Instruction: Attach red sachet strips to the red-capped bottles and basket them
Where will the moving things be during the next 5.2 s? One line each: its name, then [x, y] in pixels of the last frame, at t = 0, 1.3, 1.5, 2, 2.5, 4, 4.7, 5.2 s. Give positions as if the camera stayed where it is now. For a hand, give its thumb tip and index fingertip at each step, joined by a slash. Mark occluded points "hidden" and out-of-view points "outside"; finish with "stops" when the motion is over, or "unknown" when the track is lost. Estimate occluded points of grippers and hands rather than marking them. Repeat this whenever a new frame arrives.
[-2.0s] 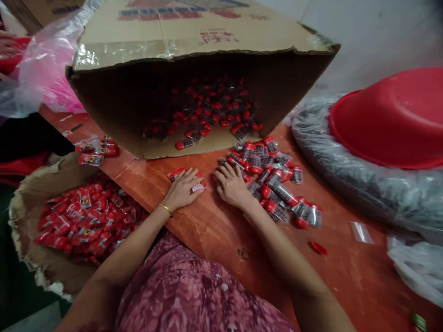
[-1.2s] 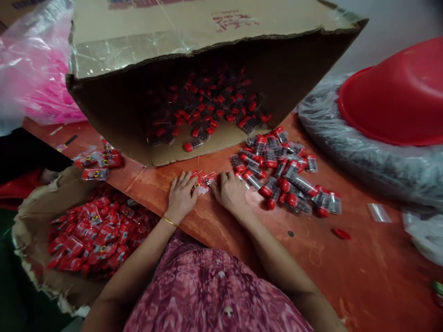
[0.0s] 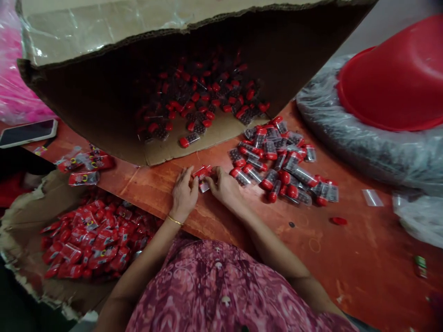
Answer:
red-capped clear bottle: [240, 176] [240, 176] [240, 176] [240, 176] [241, 176] [250, 212] [248, 210] [244, 199]
red printed sachet sleeve: [204, 175] [209, 172] [212, 172] [219, 185] [217, 183] [229, 192] [226, 196] [226, 184]
left hand: [196, 178]/[195, 166] [202, 173]/[202, 168] [206, 173]/[205, 168] [223, 186]/[218, 188] [217, 175]/[213, 178] [229, 181]/[227, 189] [226, 187]/[221, 195] [235, 193]/[232, 191]
right hand: [207, 178]/[212, 173] [213, 180]/[214, 172] [215, 177]/[211, 180] [225, 187]/[222, 196] [239, 179]/[246, 174] [242, 219]/[241, 219] [242, 215]/[241, 217] [239, 205]/[236, 207]

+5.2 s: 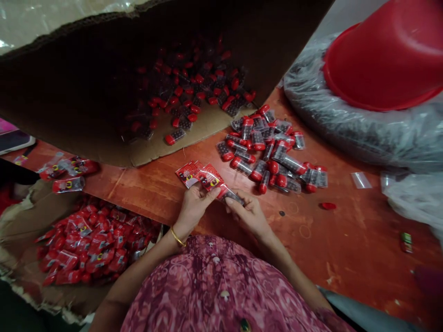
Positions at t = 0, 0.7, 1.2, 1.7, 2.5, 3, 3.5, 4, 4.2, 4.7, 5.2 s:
red-capped clear bottle: [227, 194] [216, 183] [206, 183] hidden hidden hidden hidden hidden hidden hidden hidden
red-capped clear bottle: hidden hidden hidden [257, 178] [225, 175] [225, 177] [227, 176] [228, 174] [227, 175] [229, 192] [228, 201]
red printed sachet sleeve: hidden hidden hidden hidden [190, 169] [191, 167] [205, 177] [197, 187] [197, 184] [200, 180] [209, 188]
right hand: [225, 199]/[223, 202] [222, 193]/[219, 193] [209, 196]/[221, 202] [256, 183]/[258, 176] [223, 179]/[222, 175] [220, 180]/[217, 178] [216, 173]/[214, 183] [213, 186]/[209, 193] [227, 177]/[229, 169] [234, 190]/[228, 196] [231, 200]/[230, 205]

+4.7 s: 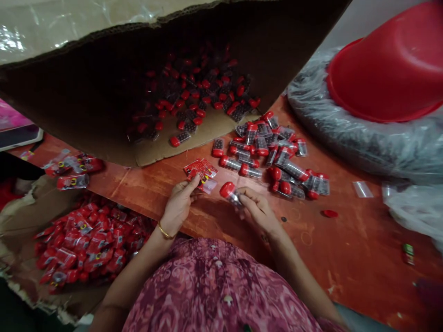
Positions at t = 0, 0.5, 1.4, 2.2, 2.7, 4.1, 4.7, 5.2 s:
red-capped clear bottle: [233, 196] [232, 204] [217, 187] [204, 179] hidden hidden hidden hidden
red printed sachet sleeve: [204, 183] [213, 190] [209, 176] [200, 179] hidden hidden hidden hidden
red-capped clear bottle: [251, 172] [251, 172] [251, 172] [251, 172] [240, 180] hidden [238, 183] [235, 188]
red printed sachet sleeve: hidden hidden hidden hidden [195, 173] [211, 175] [200, 187] [204, 181]
left hand: [202, 176]/[202, 182] [212, 183]/[211, 189] [222, 185]/[221, 191] [215, 187]/[219, 190] unknown
right hand: [237, 193]/[231, 200] [235, 203]/[233, 209] [226, 190]/[225, 196] [213, 191]/[215, 198] [239, 182]/[244, 176] [220, 177]/[218, 188] [223, 189]/[220, 192] [234, 191]/[237, 189]

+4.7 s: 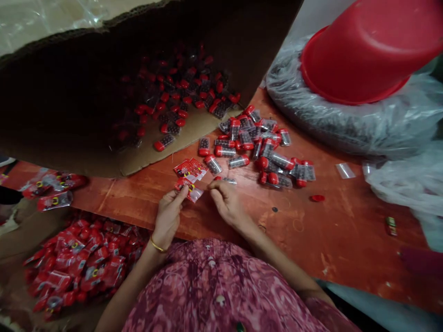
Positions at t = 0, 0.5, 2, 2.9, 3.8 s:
red-capped clear bottle: [226, 182] [224, 186] [210, 191] [199, 190] [202, 185]
red printed sachet sleeve: [189, 190] [192, 183] [194, 178] [191, 178] [199, 180]
left hand: [192, 186]/[191, 191] [191, 180]/[190, 186] [205, 180]/[209, 188] [198, 182]/[204, 184] [214, 190]/[218, 196]
right hand: [211, 190]/[209, 192] [224, 189]/[227, 187] [211, 190]/[211, 192] [207, 191]/[205, 196] [211, 194]/[207, 193]

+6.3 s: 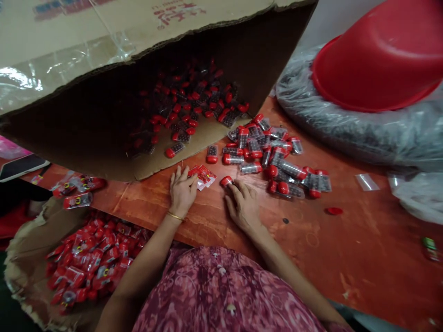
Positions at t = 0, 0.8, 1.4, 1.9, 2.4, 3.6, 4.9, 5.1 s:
red-capped clear bottle: [228, 184] [231, 186] [229, 184] [236, 200] [230, 214] [210, 195] hidden hidden
red printed sachet sleeve: [196, 174] [206, 199] [203, 193] [202, 193] [210, 201] [201, 188] hidden hidden
red-capped clear bottle: [250, 169] [250, 169] [250, 169] [250, 169] [250, 169] [250, 169] [241, 178] [239, 183]
left hand: [196, 180]/[199, 175] [208, 199]/[210, 199] [203, 191]/[203, 197] [203, 188]/[203, 194] [210, 195]/[210, 197] [216, 193]/[218, 199] unknown
right hand: [229, 195]/[228, 183] [215, 193]/[215, 205] [220, 195]/[223, 187] [243, 199]/[232, 201] [233, 208]/[233, 225] [220, 200]/[213, 202] [229, 194]/[228, 191] [231, 197]/[229, 194]

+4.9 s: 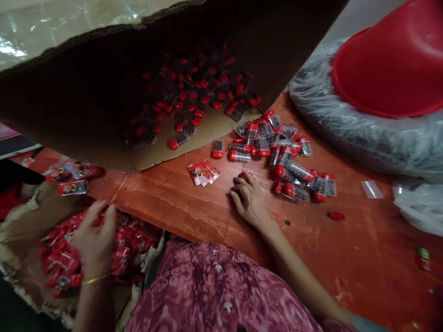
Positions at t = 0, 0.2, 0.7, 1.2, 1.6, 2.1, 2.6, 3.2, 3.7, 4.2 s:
red-capped clear bottle: [248, 176] [247, 182] [248, 184] [248, 184] [248, 184] [248, 184] [248, 184] [248, 184] [250, 190] [242, 213]
red printed sachet sleeve: [197, 172] [197, 172] [199, 168] [212, 171] [219, 178] [222, 179] [216, 181] [217, 183] [220, 185] [225, 189]
right hand: [233, 192]/[232, 189] [234, 195]/[233, 192] [229, 192]/[226, 190] [215, 176]/[215, 177] [225, 177]/[222, 177] [223, 179]/[221, 180] [220, 184]/[219, 193] [233, 188]/[231, 188] [251, 195]/[248, 190] [244, 213]/[239, 216]

